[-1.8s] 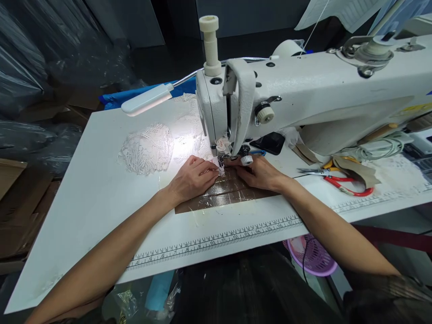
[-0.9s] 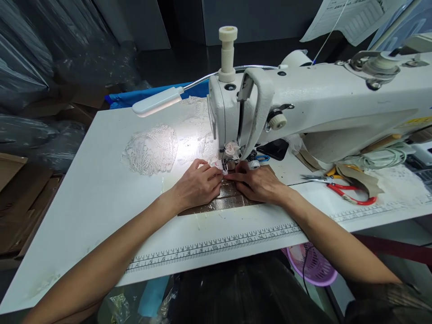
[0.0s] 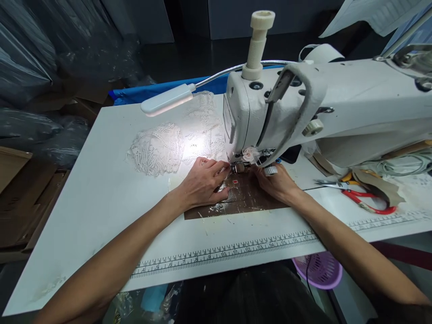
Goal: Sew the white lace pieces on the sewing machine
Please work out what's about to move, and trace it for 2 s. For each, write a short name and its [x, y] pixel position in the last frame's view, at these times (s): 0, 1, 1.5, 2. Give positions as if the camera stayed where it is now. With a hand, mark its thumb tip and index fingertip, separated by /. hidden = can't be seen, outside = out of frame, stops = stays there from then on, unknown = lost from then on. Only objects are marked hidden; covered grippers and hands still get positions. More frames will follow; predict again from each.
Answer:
white lace piece: [217, 151] [217, 137] [215, 141] [215, 141]
white lace piece: [157, 149] [157, 149] [164, 153] [183, 167]
left hand: [230, 187]/[233, 173] [221, 156]/[222, 154] [170, 145]/[163, 136] [188, 170]/[190, 174]
right hand: [254, 167]/[251, 174] [255, 180]/[251, 178] [257, 181]/[257, 178] unknown

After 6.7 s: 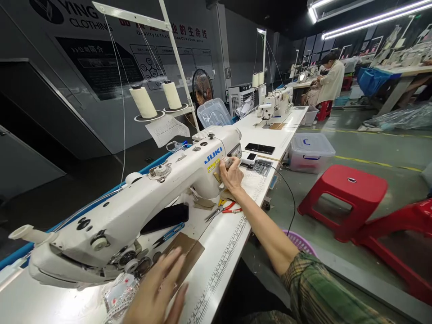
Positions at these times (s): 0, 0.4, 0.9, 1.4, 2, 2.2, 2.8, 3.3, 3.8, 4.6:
white lace piece: [120, 302] [120, 302] [120, 302] [120, 302] outside outside [120, 320] [133, 314] outside [132, 314]
right hand: [222, 162]/[230, 161] [222, 158]/[228, 159] [225, 157]/[228, 159] [225, 170]/[234, 165] [158, 286]/[159, 282] [153, 299]/[158, 289] [150, 272]/[166, 277] [147, 295]/[151, 287] [147, 306]/[146, 304] [156, 290]/[141, 292]

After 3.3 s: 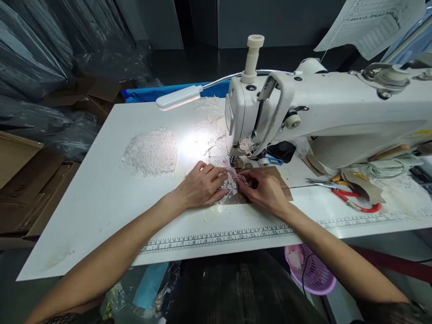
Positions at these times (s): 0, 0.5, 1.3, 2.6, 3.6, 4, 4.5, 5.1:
white lace piece: [224, 181] [218, 183] [224, 181] [222, 179] [221, 169] [221, 164] stops
left hand: [228, 191]/[228, 177] [229, 188]/[230, 186] [228, 184]/[232, 184] [226, 183]/[230, 176] [228, 177]/[232, 171] stops
right hand: [239, 181]/[239, 178] [236, 187]/[232, 183] [242, 183]/[230, 173] [243, 192]/[231, 186] [241, 187]/[230, 180] stops

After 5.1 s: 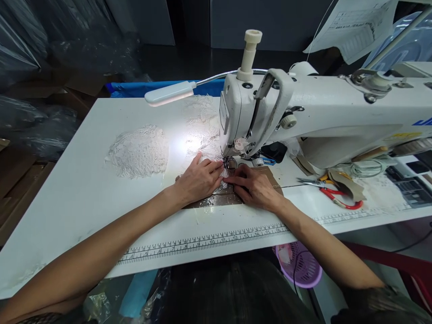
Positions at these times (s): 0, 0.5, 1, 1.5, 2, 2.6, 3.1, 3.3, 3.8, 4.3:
white lace piece: [215, 162] [214, 160] [213, 163] [213, 153] stops
left hand: [222, 179]/[225, 171] [224, 172]/[223, 164] [218, 163]/[217, 162] [224, 173]/[223, 176] [223, 172]/[223, 175] [224, 173]/[224, 175] [222, 178]/[224, 178] [223, 178]/[224, 178] [222, 180]/[223, 179] [221, 179]/[222, 173]
right hand: [234, 187]/[223, 181] [235, 183]/[225, 174] [248, 169]/[243, 172] [246, 172]/[241, 173] [245, 173]/[238, 173] [238, 182]/[226, 172] [240, 177]/[231, 169] [239, 179]/[229, 171] [235, 184]/[225, 176] [233, 179]/[225, 170]

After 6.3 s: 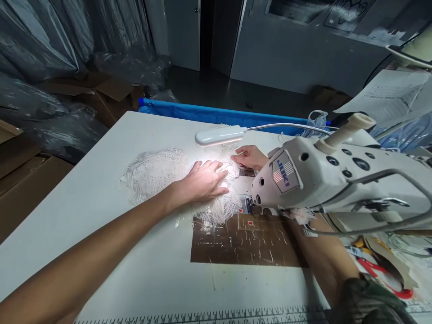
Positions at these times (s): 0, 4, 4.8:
white lace piece: [219, 193] [241, 190] [241, 190]
white lace piece: [154, 176] [167, 178] [206, 243]
left hand: [227, 190]/[224, 179] [166, 189]/[164, 192] [210, 223]/[206, 221]

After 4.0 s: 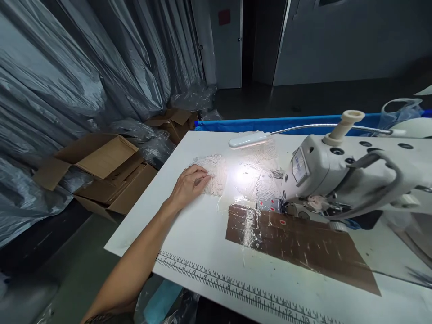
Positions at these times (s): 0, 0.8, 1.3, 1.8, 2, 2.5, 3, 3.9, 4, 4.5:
white lace piece: [211, 175] [239, 231] [248, 239] [261, 258] [256, 229] [258, 227] [263, 237] [264, 216] [262, 211] [267, 215]
left hand: [210, 179]/[209, 181] [240, 209]/[238, 208] [256, 229]/[257, 230] [262, 233]/[262, 223] [249, 211]/[248, 204] [278, 224]/[281, 221] [283, 230]/[282, 223] [275, 247]/[280, 236] [273, 241]/[275, 239] [276, 232]/[277, 233]

